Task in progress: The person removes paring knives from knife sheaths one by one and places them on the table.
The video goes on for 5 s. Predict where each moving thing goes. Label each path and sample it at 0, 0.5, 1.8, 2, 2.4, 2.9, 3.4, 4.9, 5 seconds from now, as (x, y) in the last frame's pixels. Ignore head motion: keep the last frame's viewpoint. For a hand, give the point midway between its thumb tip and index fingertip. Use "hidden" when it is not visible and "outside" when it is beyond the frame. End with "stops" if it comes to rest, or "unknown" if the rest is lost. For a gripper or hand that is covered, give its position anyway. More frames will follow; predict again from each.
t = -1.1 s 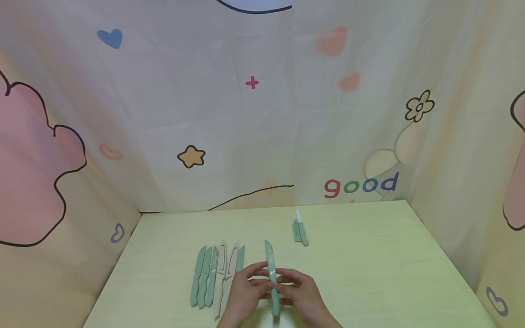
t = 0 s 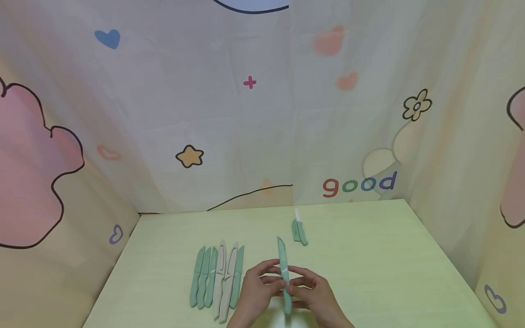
left hand: (285, 264) (285, 265) (280, 250) stops
right hand: (287, 269) (286, 272) (285, 276) (285, 276) (285, 277) (284, 277) (284, 277) (283, 285) (283, 285)

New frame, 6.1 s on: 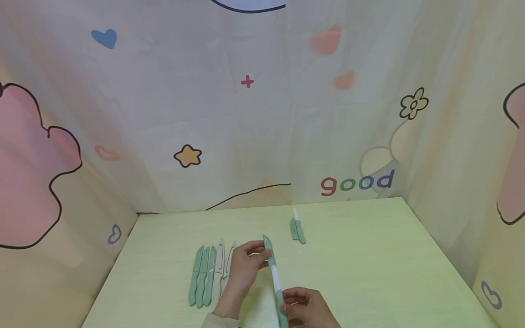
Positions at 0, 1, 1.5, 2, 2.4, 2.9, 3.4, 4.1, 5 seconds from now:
green-handled paring knife: (280, 297) (282, 295) (284, 289) (285, 284) (285, 279) (287, 275) (288, 272) stops
green knife sheath: (269, 251) (265, 250) (269, 257) (273, 263) (274, 267) (278, 273) (280, 277) (281, 279) (285, 280)
left hand: (271, 242) (267, 241) (271, 248) (276, 255) (277, 258) (280, 262) (283, 266) (284, 269) (288, 269)
right hand: (280, 292) (283, 290) (284, 282) (285, 279) (286, 274) (287, 269) (288, 266) stops

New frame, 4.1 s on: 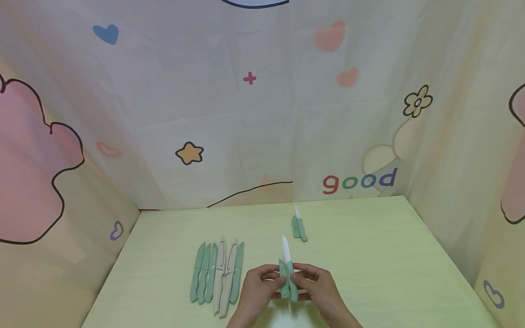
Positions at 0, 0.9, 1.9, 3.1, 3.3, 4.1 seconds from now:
green-handled paring knife: (290, 269) (293, 269) (301, 260) (286, 241) stops
green knife sheath: (283, 277) (287, 278) (297, 270) (281, 245) stops
left hand: (286, 267) (290, 267) (298, 260) (279, 237) stops
right hand: (290, 263) (294, 264) (301, 255) (289, 238) stops

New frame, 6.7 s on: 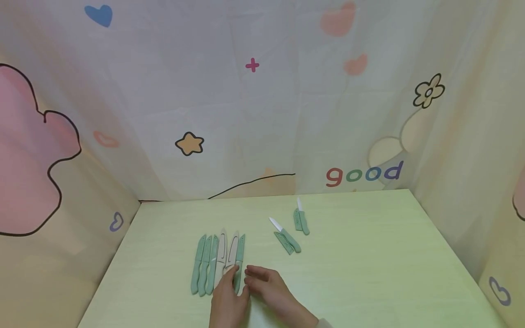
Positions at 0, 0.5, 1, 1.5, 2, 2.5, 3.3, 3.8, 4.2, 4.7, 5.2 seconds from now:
green-handled paring knife: (239, 272) (243, 272) (244, 272) (246, 272) (250, 272) (254, 272) (264, 273) (271, 273) (277, 274) (286, 274) (290, 275)
green knife sheath: (241, 248) (243, 249) (243, 250) (243, 251) (247, 250) (253, 246) (262, 245) (270, 244) (277, 245) (284, 247) (287, 247)
left hand: (246, 269) (249, 269) (250, 267) (247, 265) (250, 264) (254, 263) (264, 265) (273, 266) (279, 266) (287, 267) (290, 268)
right hand: (249, 266) (250, 269) (251, 267) (254, 267) (258, 264) (262, 261) (265, 262) (273, 261) (279, 261) (286, 262) (290, 262)

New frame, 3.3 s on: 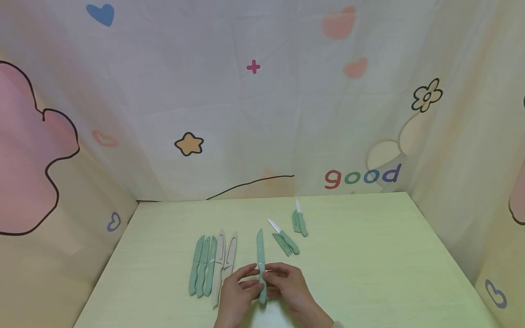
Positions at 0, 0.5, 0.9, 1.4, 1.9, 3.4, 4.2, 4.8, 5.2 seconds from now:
green-handled paring knife: (262, 274) (271, 274) (276, 275) (285, 276) (289, 276) (291, 282) stops
green knife sheath: (261, 246) (269, 245) (275, 247) (283, 249) (286, 248) (287, 252) stops
left hand: (262, 266) (272, 267) (277, 268) (285, 269) (289, 270) (286, 248) (287, 244) stops
right hand: (264, 263) (272, 263) (277, 262) (285, 264) (289, 264) (289, 268) (289, 270) stops

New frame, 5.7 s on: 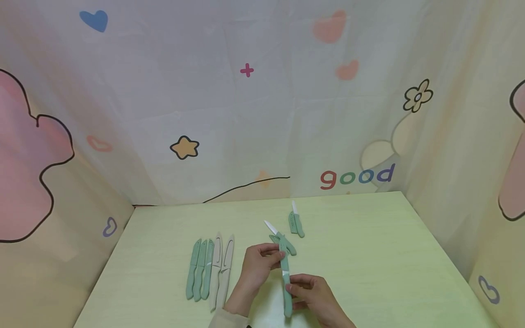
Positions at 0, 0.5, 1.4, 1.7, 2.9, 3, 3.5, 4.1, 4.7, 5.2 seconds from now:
green-handled paring knife: (287, 288) (286, 288) (288, 297) (289, 296) (298, 281) (298, 280) (300, 272) (308, 268) (321, 265) (331, 260)
green knife sheath: (284, 254) (282, 251) (275, 245) (276, 246) (287, 265) (289, 266) (293, 270) (300, 272) (313, 266) (324, 259)
left hand: (283, 245) (282, 242) (276, 237) (276, 239) (288, 256) (289, 257) (293, 260) (300, 262) (312, 261) (321, 253)
right hand: (286, 275) (285, 280) (287, 292) (288, 291) (296, 273) (296, 271) (299, 264) (305, 260) (317, 261) (327, 255)

